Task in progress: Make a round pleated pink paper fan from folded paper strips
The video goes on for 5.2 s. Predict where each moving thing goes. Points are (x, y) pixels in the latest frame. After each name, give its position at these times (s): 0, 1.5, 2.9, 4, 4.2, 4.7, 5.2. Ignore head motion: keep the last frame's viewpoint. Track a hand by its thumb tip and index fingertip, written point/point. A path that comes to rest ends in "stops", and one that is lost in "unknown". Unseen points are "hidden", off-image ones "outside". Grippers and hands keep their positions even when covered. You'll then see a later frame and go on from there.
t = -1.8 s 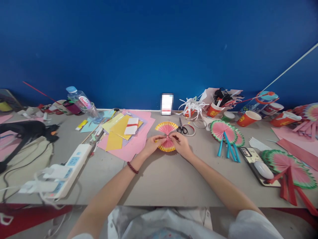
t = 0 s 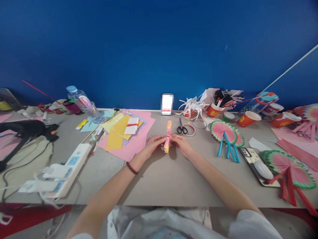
pink pleated paper fan with yellow edge: (168, 137) (169, 138) (168, 144) (163, 137) (164, 138) (163, 137) (162, 135)
right hand: (170, 137)/(168, 137) (169, 139)/(170, 140) (176, 132)/(174, 128) (173, 135)/(173, 129) (174, 135)/(172, 132) (175, 134)/(172, 134) (175, 134)/(171, 134)

